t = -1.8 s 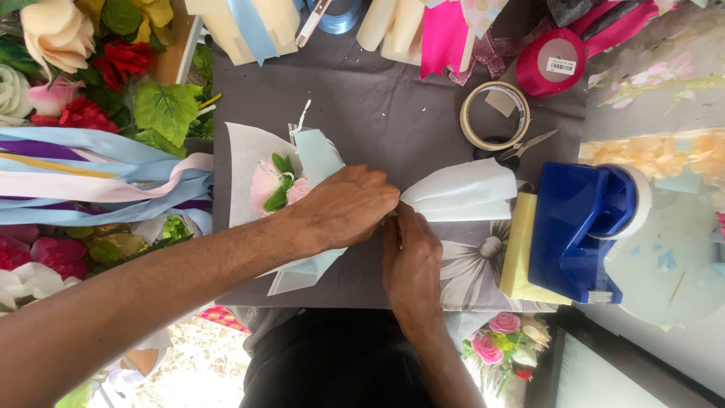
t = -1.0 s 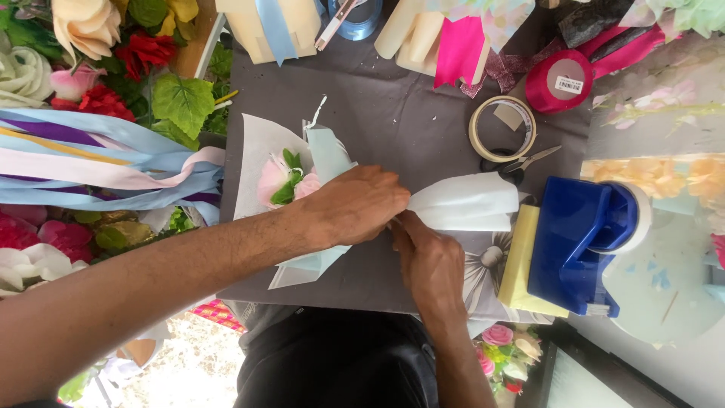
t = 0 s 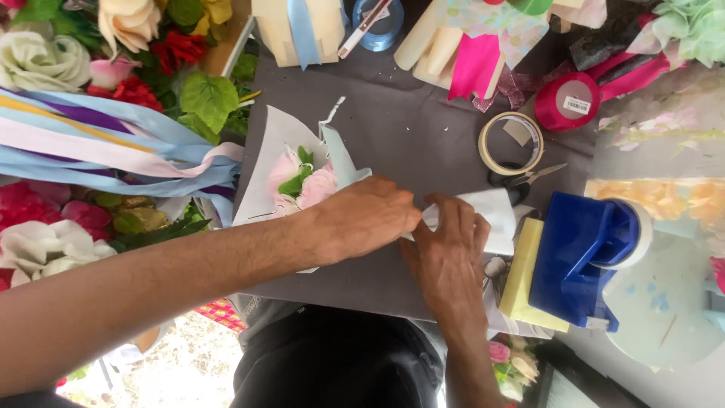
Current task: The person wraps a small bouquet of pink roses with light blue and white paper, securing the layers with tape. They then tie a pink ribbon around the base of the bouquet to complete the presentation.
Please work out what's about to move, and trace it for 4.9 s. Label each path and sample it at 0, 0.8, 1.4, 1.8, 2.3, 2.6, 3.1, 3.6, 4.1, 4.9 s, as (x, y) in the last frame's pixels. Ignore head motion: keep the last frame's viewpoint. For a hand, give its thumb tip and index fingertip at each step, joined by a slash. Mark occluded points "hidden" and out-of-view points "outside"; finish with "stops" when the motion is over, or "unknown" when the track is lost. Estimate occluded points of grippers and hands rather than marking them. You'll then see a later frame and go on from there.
pink rose bouquet in blue and white paper: (331, 189) (352, 213) (358, 192) (354, 189) (356, 184) (361, 183) (358, 187) (367, 183) (365, 220) (345, 230)
left hand: (395, 218)/(388, 231) (390, 296)/(402, 257) (369, 265)/(354, 259) (354, 225)/(347, 251) (352, 224)/(355, 225) (352, 233)/(352, 224) (356, 243)/(353, 237) (363, 252)/(362, 239) (372, 252)/(382, 240) (344, 216)/(354, 208)
right hand: (406, 240)/(412, 226) (390, 269)/(402, 277) (360, 246)/(377, 253) (360, 241)/(370, 234) (354, 235)/(361, 236) (354, 235)/(356, 222) (356, 259)/(365, 233) (357, 281)/(373, 244) (395, 311)/(396, 280) (427, 298)/(417, 282)

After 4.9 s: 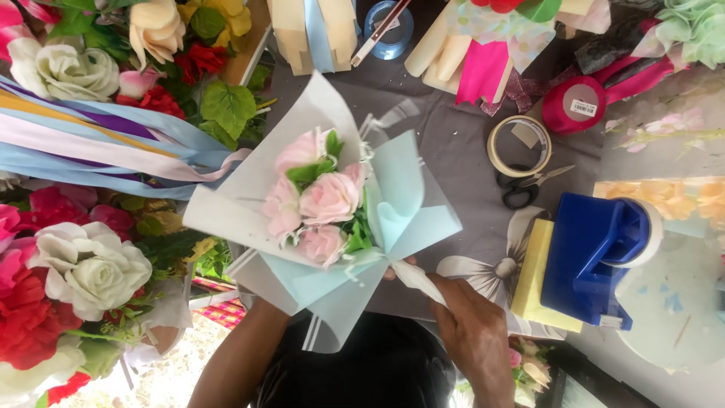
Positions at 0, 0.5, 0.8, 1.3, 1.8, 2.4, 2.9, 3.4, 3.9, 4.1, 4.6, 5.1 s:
pink rose bouquet in blue and white paper: (353, 230) (366, 215) (365, 216) (371, 190) (364, 207) (355, 203) (355, 205) (361, 198) (362, 193) (363, 194) (361, 196) (342, 203)
left hand: (352, 218)/(361, 211) (356, 208)/(368, 201) (370, 206)/(383, 198) (385, 241)/(406, 224) (388, 264)/(394, 252) (384, 298)/(386, 290) (386, 317)/(356, 347) (382, 319)/(379, 341) (386, 321)/(385, 335) (386, 320)/(389, 335) (386, 330)/(390, 338) (342, 338)/(351, 327)
right hand: (436, 294)/(425, 277) (428, 281)/(428, 265) (426, 273)/(423, 261) (395, 290)/(408, 263) (385, 302)/(406, 273) (393, 328)/(390, 322) (396, 330)/(395, 345) (390, 326)/(379, 347) (387, 323)/(380, 347) (386, 321)/(381, 350) (388, 321)/(387, 351) (416, 303)/(411, 293)

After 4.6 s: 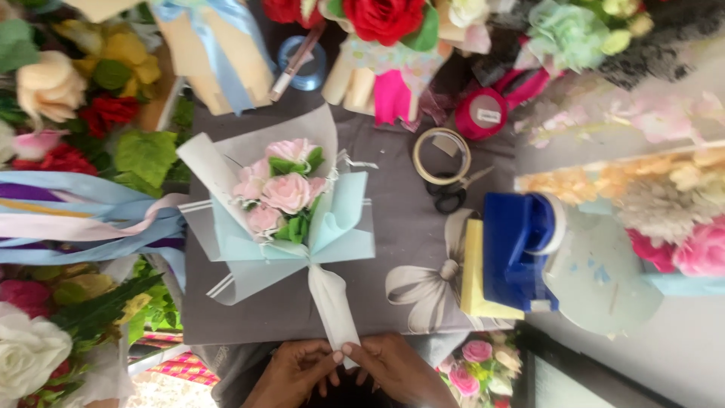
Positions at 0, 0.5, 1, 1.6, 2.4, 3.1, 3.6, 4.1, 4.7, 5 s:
pale pink satin ribbon: (74, 227) (74, 227) (74, 227) outside outside outside outside outside outside outside
left hand: (344, 357)/(351, 365) (300, 375)/(310, 361) (268, 347)/(262, 331) (271, 342)/(262, 337) (267, 342)/(260, 326) (241, 407)/outside outside/(103, 353) outside outside outside
right hand: (342, 349)/(346, 379) (374, 322)/(369, 313) (65, 297)/(85, 270) (3, 289)/(19, 273) outside outside unknown

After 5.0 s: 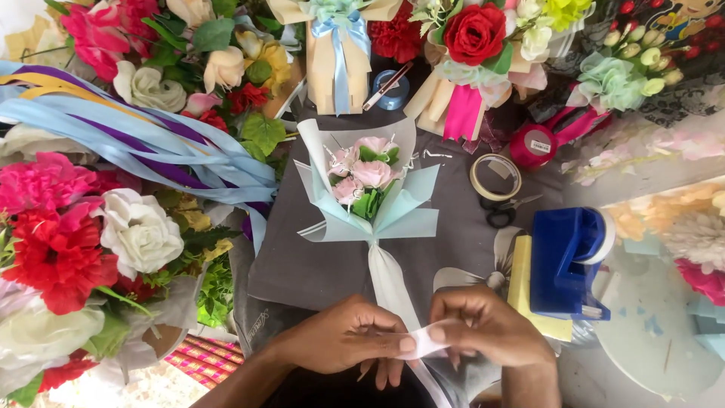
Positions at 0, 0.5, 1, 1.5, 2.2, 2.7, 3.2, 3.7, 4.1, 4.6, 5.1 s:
pale pink satin ribbon: (423, 346) (430, 317) (434, 308) (424, 303) (420, 309) (434, 325) (473, 316) (469, 320) (419, 366) (448, 320) (448, 316)
left hand: (414, 346)/(412, 370) (426, 311)/(439, 337) (439, 313)/(451, 333) (433, 284)/(447, 300) (435, 268)/(450, 272) (444, 285)/(453, 294) (440, 312)/(457, 332) (454, 312)/(457, 342) (441, 297)/(460, 313) (431, 306)/(450, 332) (449, 315)/(463, 329)
right hand: (431, 339)/(435, 343) (436, 295)/(428, 275) (440, 296)/(435, 274) (423, 308)/(428, 311) (410, 332)/(416, 314) (438, 342)/(442, 316) (481, 292)/(482, 285) (479, 293)/(477, 290) (461, 378)/(450, 371) (462, 305)/(458, 289) (460, 303)/(457, 288)

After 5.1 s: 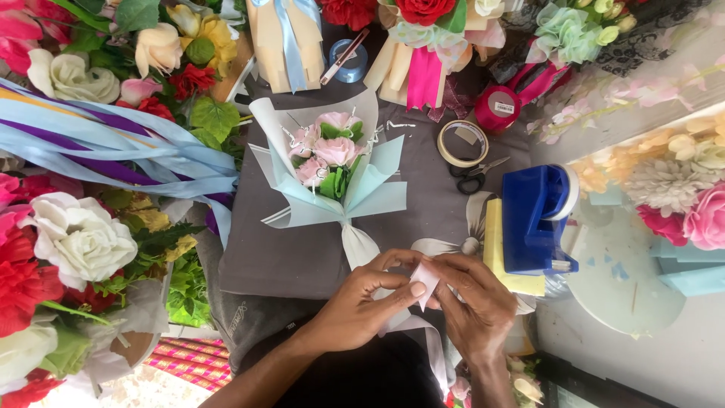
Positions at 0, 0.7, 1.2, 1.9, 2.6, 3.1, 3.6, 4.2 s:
pale pink satin ribbon: (421, 289) (410, 290) (398, 300) (409, 299) (420, 319) (423, 366) (447, 335) (443, 279)
left hand: (421, 288)/(438, 300) (420, 274)/(438, 266) (418, 265)/(433, 265) (413, 276)/(428, 287) (410, 324)/(385, 332) (388, 346)/(352, 367) (415, 309)/(400, 344) (433, 261)/(433, 295)
right hand: (433, 274)/(429, 260) (409, 292)/(409, 275) (411, 312)/(403, 298) (424, 291)/(422, 283) (425, 290)/(422, 294) (526, 389)/(507, 401) (483, 387)/(484, 375) (438, 286)/(443, 254)

